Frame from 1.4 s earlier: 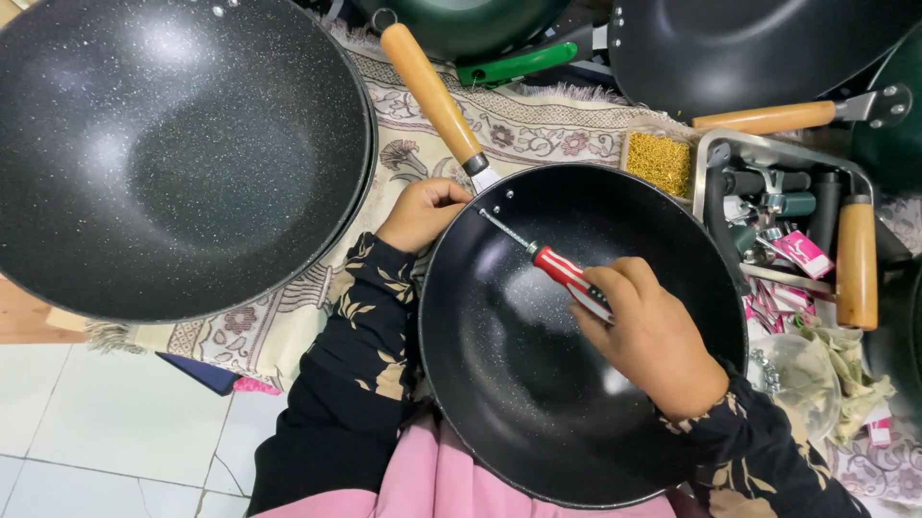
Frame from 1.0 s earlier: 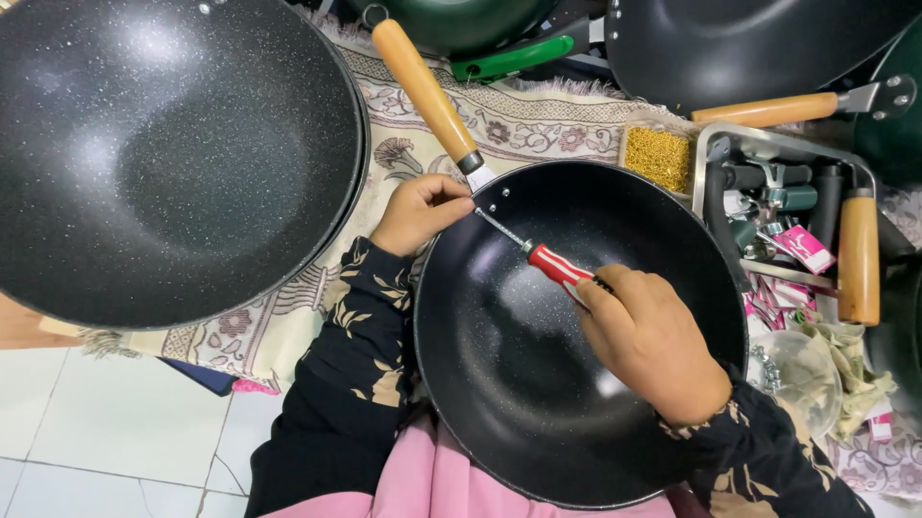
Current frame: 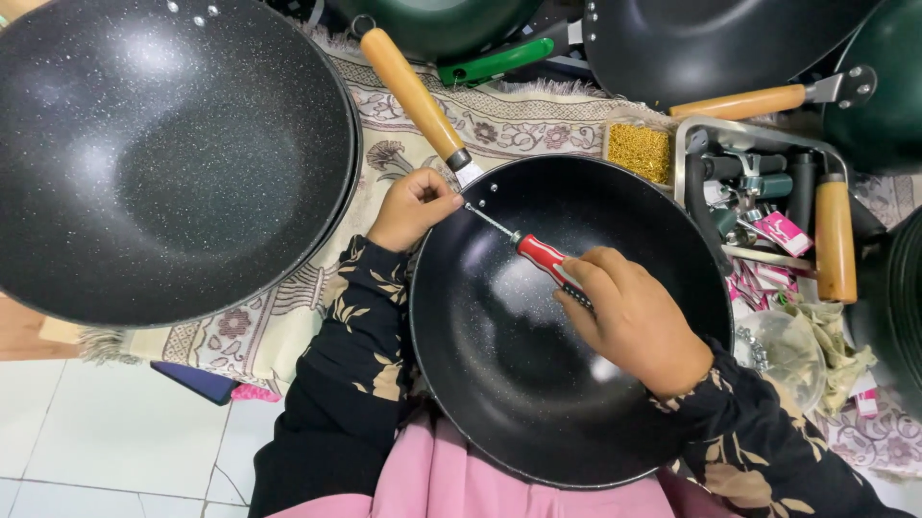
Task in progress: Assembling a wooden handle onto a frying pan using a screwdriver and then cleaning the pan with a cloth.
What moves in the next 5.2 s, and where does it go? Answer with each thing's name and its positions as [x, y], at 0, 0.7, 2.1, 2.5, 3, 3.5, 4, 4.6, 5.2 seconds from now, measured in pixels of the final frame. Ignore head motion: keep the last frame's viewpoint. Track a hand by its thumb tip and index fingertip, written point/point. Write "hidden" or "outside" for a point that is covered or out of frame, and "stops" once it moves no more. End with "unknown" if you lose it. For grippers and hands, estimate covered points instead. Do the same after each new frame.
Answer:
black wok with wooden handle: [571, 321] [573, 322] [577, 314] [574, 322] [569, 326] [571, 353] [579, 409] [567, 417] [564, 397]
flag-patterned screwdriver: [539, 255] [537, 260] [789, 231] [765, 236] [782, 232] stops
left hand: [459, 200]/[449, 200] [462, 203]/[443, 205] [466, 399]/[476, 372] [474, 404]/[477, 383] [464, 401]/[466, 382] [456, 407]/[460, 385] [434, 399]/[426, 398] [421, 377]/[416, 380] [424, 376]/[421, 373]
right hand: [561, 294]/[567, 261] [560, 305]/[558, 272] [805, 265]/[823, 234] [786, 274]/[799, 242] [716, 287]/[725, 249] [699, 360]/[687, 336] [676, 452]/[672, 442] [667, 481]/[650, 453] [696, 480]/[682, 423]

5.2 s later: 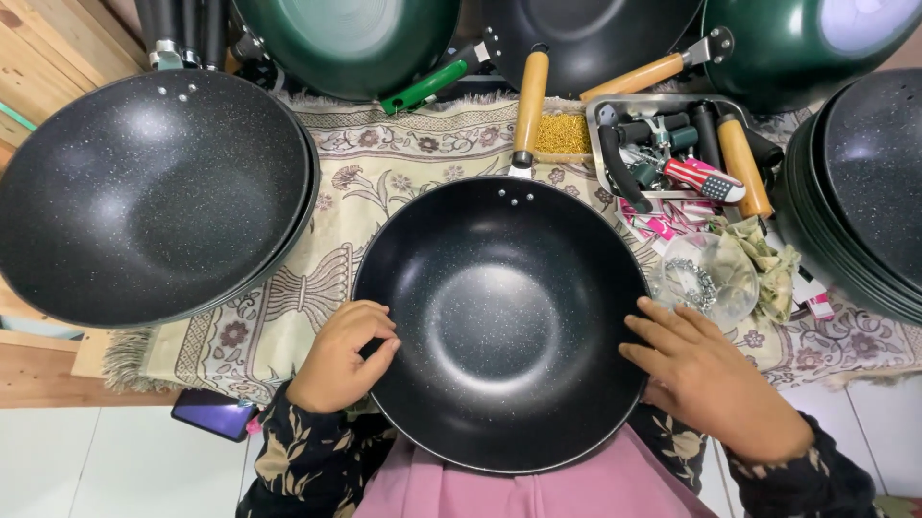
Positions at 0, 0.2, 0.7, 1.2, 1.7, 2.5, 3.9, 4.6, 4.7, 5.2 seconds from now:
black wok with wooden handle: [501, 324] [498, 322] [489, 258] [481, 202] [463, 187] [450, 180] stops
clear plastic bowl of screws: [707, 281] [707, 281] [707, 281] [707, 281] [707, 281] [707, 281] [707, 281] [740, 314] stops
left hand: [395, 346]/[392, 343] [381, 326]/[380, 321] [414, 311]/[411, 303] [460, 324]/[447, 310] [438, 315]/[429, 289] [424, 306]/[418, 288] [652, 316]/[654, 313] [663, 310]/[675, 303] [659, 311]/[673, 306] [630, 332]/[640, 327]
right hand: [652, 395]/[628, 346] [636, 394]/[608, 358] [546, 369]/[548, 360] [505, 333]/[501, 295] [520, 303]/[515, 281] [722, 239]/[744, 183] [780, 310]/[793, 292] [791, 305]/[795, 291] [799, 303]/[790, 297] [743, 318]/[737, 319]

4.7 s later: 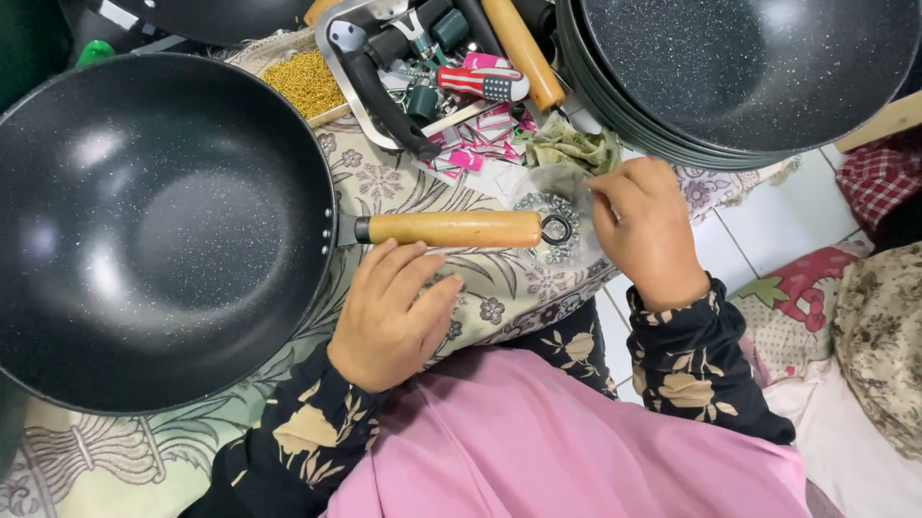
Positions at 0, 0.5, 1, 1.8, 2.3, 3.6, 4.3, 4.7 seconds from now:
left hand: [451, 288]/[462, 275] [431, 329]/[438, 316] [429, 330]/[435, 320] [436, 308]/[443, 304] [456, 235]/[453, 189] [475, 271]/[491, 229] [481, 266]/[495, 244] [467, 272]/[475, 262]
right hand: [598, 186]/[587, 185] [560, 221]/[558, 222] [552, 215]/[572, 239] [582, 238]/[577, 215] [567, 221]/[571, 209] [594, 164]/[593, 148] [492, 115]/[476, 104] [462, 107]/[437, 88]

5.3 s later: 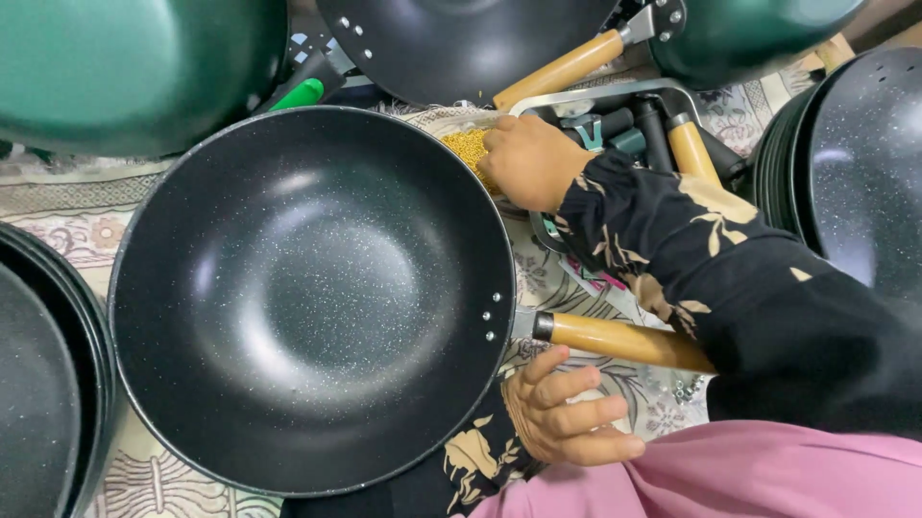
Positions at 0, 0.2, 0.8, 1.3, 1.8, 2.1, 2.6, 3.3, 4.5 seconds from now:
small gold safety pin: hidden hidden [490, 162] [508, 151] [544, 207] [520, 156] [478, 126] [513, 145] [628, 465]
left hand: [634, 429]/[642, 438] [631, 422]/[645, 438] [619, 412]/[636, 417] [605, 407]/[634, 412] [563, 402]/[546, 350] [537, 200]/[528, 149] [455, 142]/[456, 138] [494, 165]/[495, 168] outside
right hand: [495, 174]/[497, 167] [491, 171]/[497, 166] [509, 166]/[501, 161] [528, 153]/[523, 150] [566, 210]/[560, 201] [545, 166]/[537, 164] [503, 136]/[497, 130] [527, 211]/[518, 160] [666, 457]/[664, 438]

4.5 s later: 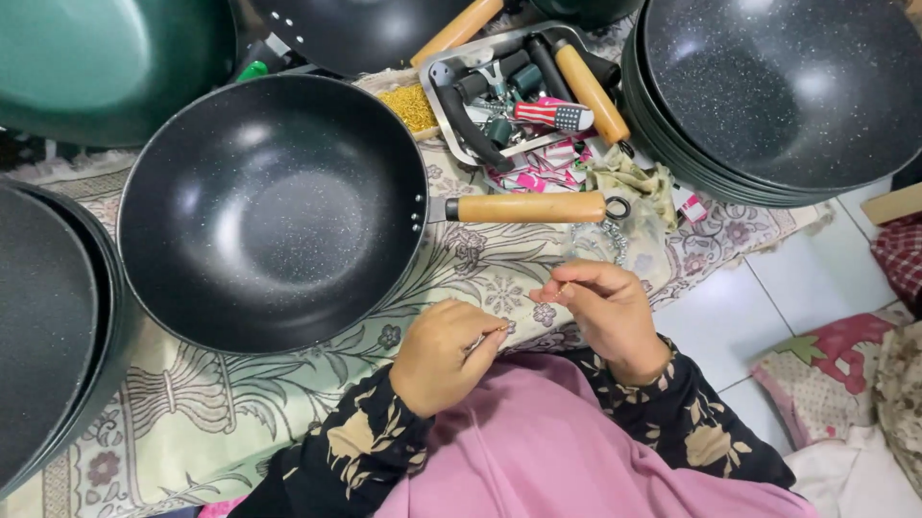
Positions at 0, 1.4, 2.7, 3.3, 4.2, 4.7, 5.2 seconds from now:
small gold safety pin: [530, 298] [515, 341] [554, 287] [538, 294] [521, 282] [530, 267] [520, 274]
pink and white paper tag: hidden hidden hidden [517, 276] [514, 283] [511, 287] [512, 307]
left hand: [501, 331]/[507, 328] [507, 345]/[513, 335] [535, 265]/[539, 243] [520, 297]/[510, 283] [494, 281]/[508, 275] [502, 296]/[508, 271] [504, 318]/[509, 276]
right hand: [560, 286]/[555, 269] [522, 358]/[521, 342] [556, 289]/[552, 284] [544, 292]/[536, 286] [528, 288]/[522, 285] [548, 277]/[546, 274] [537, 285]/[534, 281]

